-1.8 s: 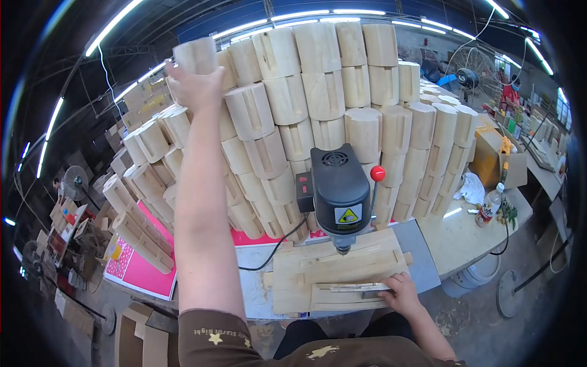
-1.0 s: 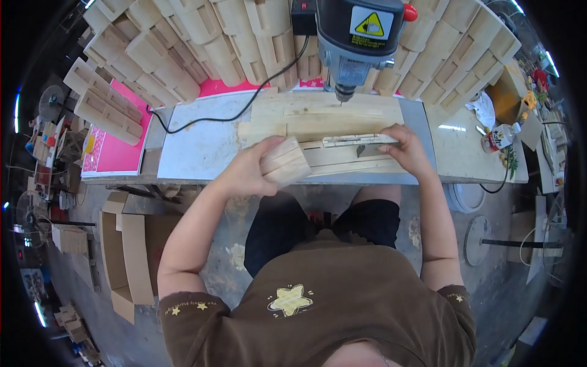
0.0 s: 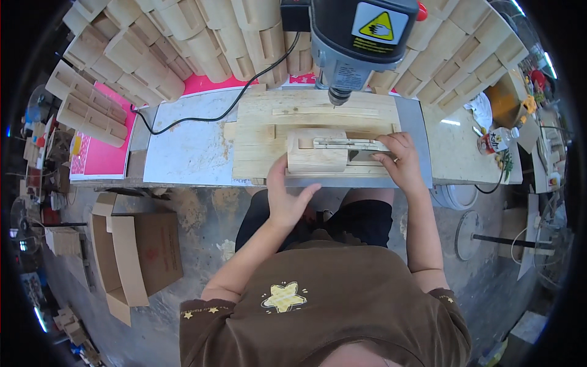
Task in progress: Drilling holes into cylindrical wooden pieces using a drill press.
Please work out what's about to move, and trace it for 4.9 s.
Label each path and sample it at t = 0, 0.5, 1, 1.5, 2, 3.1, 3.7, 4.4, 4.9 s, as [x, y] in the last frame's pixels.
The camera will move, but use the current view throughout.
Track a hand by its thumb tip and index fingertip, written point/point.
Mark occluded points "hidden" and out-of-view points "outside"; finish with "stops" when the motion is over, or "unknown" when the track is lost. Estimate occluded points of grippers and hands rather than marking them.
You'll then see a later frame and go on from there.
slotted wooden cylinder: [316, 151] [331, 121] [319, 121] [320, 121] [321, 121] [340, 122] [338, 124] [290, 150] [275, 166]
wooden drilling jig: [353, 155] [355, 125] [347, 125] [348, 125] [348, 125] [365, 127] [364, 129] [346, 151] [339, 162]
drill press lever with red knob: [420, 12] [418, 40] [414, 68] [408, 97] [404, 116] [391, 119] [415, 16] stops
left hand: [317, 187]/[283, 151] [315, 154]/[299, 124] [301, 148]/[292, 125] [301, 149]/[292, 125] [302, 148]/[295, 124] [319, 147]/[312, 125] [321, 148]/[313, 127] [273, 171]/[267, 156] [256, 159]/[254, 172]
right hand: [377, 157]/[379, 139] [371, 128]/[375, 110] [420, 21]/[419, 7] [415, 98]/[410, 91] [403, 116]/[397, 109] [382, 121]/[380, 114] [399, 5]/[403, 13] [377, 145]/[375, 131] [371, 158]/[371, 141]

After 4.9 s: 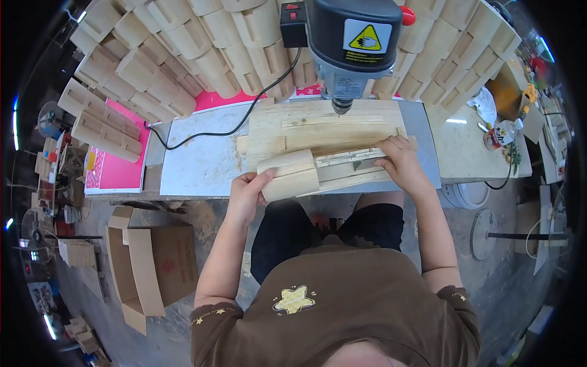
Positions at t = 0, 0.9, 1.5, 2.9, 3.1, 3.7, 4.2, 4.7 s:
slotted wooden cylinder: [288, 175] [338, 130] [325, 132] [344, 131] [342, 131] [343, 130] [349, 130] [324, 142]
wooden drilling jig: [349, 169] [363, 135] [353, 135] [370, 134] [369, 134] [370, 135] [377, 135] [357, 144]
drill press lever with red knob: [406, 17] [406, 17] [406, 11] [412, 18] [420, 81] [394, 125] [412, 18] [408, 17]
left hand: [270, 169]/[269, 182] [328, 167]/[312, 135] [309, 156]/[303, 139] [327, 154]/[319, 136] [326, 155]/[317, 135] [326, 155]/[318, 136] [334, 156]/[324, 136] [311, 161]/[304, 146]
right hand: [379, 163]/[378, 147] [378, 135]/[380, 117] [404, 11]/[401, 11] [400, 6]/[403, 15] [412, 71]/[412, 75] [384, 125]/[384, 120] [403, 15]/[402, 16] [383, 141]/[381, 126]

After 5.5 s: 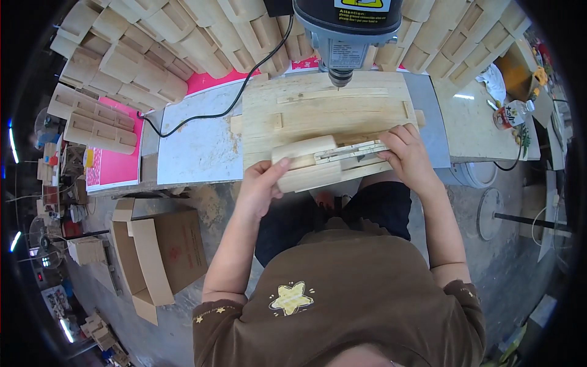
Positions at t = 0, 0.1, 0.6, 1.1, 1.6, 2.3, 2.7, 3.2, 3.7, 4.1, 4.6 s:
slotted wooden cylinder: [306, 163] [327, 159] [339, 115] [322, 105] [326, 108] [324, 108] [349, 104] [345, 106] [345, 104] [348, 106] [324, 124]
wooden drilling jig: [351, 162] [359, 160] [367, 120] [353, 110] [358, 111] [356, 111] [380, 108] [376, 109] [375, 109] [378, 109] [368, 128]
drill press lever with red knob: outside outside outside outside [429, 51] [408, 94] outside [416, 79] [401, 95] outside hidden
left hand: [285, 160]/[288, 170] [304, 161]/[303, 166] [328, 151]/[308, 121] [310, 136]/[298, 115] [311, 136]/[299, 114] [310, 136]/[299, 114] [332, 133]/[320, 110] [329, 133]/[318, 109] [329, 131]/[318, 107] [333, 134]/[319, 112] [308, 143]/[298, 125]
right hand: [383, 154]/[381, 138] [383, 154]/[381, 137] [383, 117]/[386, 99] [397, 68]/[405, 48] [425, 40]/[423, 43] [404, 95]/[402, 87] outside [414, 84]/[408, 75] [394, 97]/[391, 88] outside [397, 128]/[394, 112]

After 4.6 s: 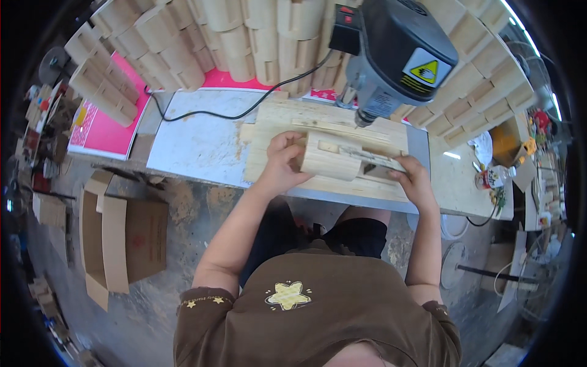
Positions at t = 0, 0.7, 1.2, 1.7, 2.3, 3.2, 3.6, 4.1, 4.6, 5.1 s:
slotted wooden cylinder: [331, 156] [172, 147] [134, 117] [68, 59] stops
slotted wooden cylinder: hidden hidden hidden hidden hidden hidden hidden hidden [262, 114] [283, 160]
wooden drilling jig: [367, 169] [356, 178] [365, 183] [359, 184] [346, 180] [341, 179] [342, 180] [339, 181] [346, 176] [356, 174]
left hand: [310, 169]/[306, 150] [185, 158]/[157, 141] [149, 134]/[127, 129] [79, 62]/[67, 71] [93, 35]/[62, 51] unknown
right hand: [392, 174]/[393, 160] [390, 188]/[391, 173] [393, 196]/[395, 183] [389, 202]/[391, 189] [380, 198]/[383, 184] [368, 195]/[374, 178] [367, 193]/[372, 177] [368, 193]/[375, 178] [377, 184]/[379, 168] [384, 176]/[385, 160]

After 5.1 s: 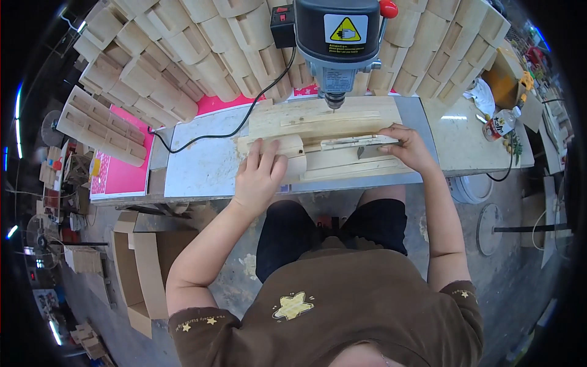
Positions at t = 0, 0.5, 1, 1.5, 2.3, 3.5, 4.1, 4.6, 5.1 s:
slotted wooden cylinder: [277, 158] [293, 161] [324, 158] [339, 143] [321, 128] [320, 128] [320, 129] [339, 127] [340, 128]
wooden drilling jig: [353, 155] [353, 156] [358, 156] [365, 144] [348, 130] [346, 129] [348, 131] [365, 128] [366, 129]
drill press lever with red knob: [388, 9] [388, 9] [388, 9] [388, 9] [388, 9] [396, 92] [398, 94] [397, 15] [391, 113]
left hand: [274, 172]/[279, 159] [285, 182]/[295, 156] [332, 188]/[297, 156] [332, 178]/[307, 145] [307, 153]/[298, 136] [305, 154]/[300, 135] [306, 156]/[300, 136] [323, 153]/[317, 130] [323, 153]/[318, 130]
right hand: [381, 149]/[377, 134] [377, 149]/[372, 133] [370, 162]/[393, 131] [365, 150]/[395, 119] [348, 140]/[382, 110] [393, 94]/[390, 93] [390, 92]/[391, 87] [385, 8]/[390, 17] [382, 117]/[381, 113]

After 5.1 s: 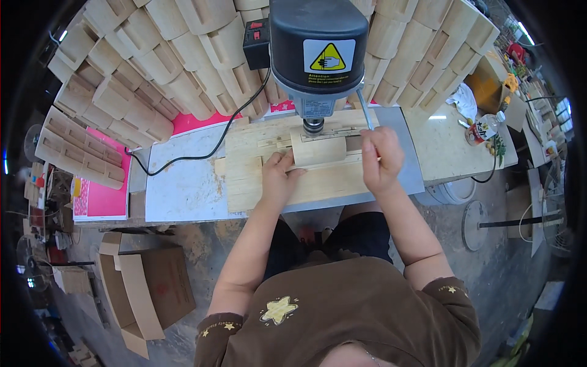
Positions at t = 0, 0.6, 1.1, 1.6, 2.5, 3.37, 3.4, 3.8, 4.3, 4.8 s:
slotted wooden cylinder: [318, 145] [317, 146] [315, 149] [246, 201] [313, 183] [300, 150] stops
wooden drilling jig: [346, 146] [345, 145] [344, 150] [332, 190] [343, 183] [328, 149] stops
drill press lever with red knob: [373, 138] [380, 23] [375, 24] [375, 24] [375, 24] [375, 24] [375, 24] [375, 24] [375, 19] [376, 135]
left hand: [302, 172]/[296, 150] [301, 172]/[295, 150] [302, 171]/[296, 158] [229, 201]/[231, 207] [303, 210]/[285, 187] [286, 174]/[279, 157] stops
right hand: [363, 139]/[362, 136] [364, 21]/[369, 27] [358, 149]/[361, 135] [366, 182]/[366, 167] [360, 181]/[363, 161] [340, 165]/[370, 136] [339, 165]/[370, 137] [350, 157]/[374, 130] [364, 8]/[372, 23] [367, 132]/[361, 131]

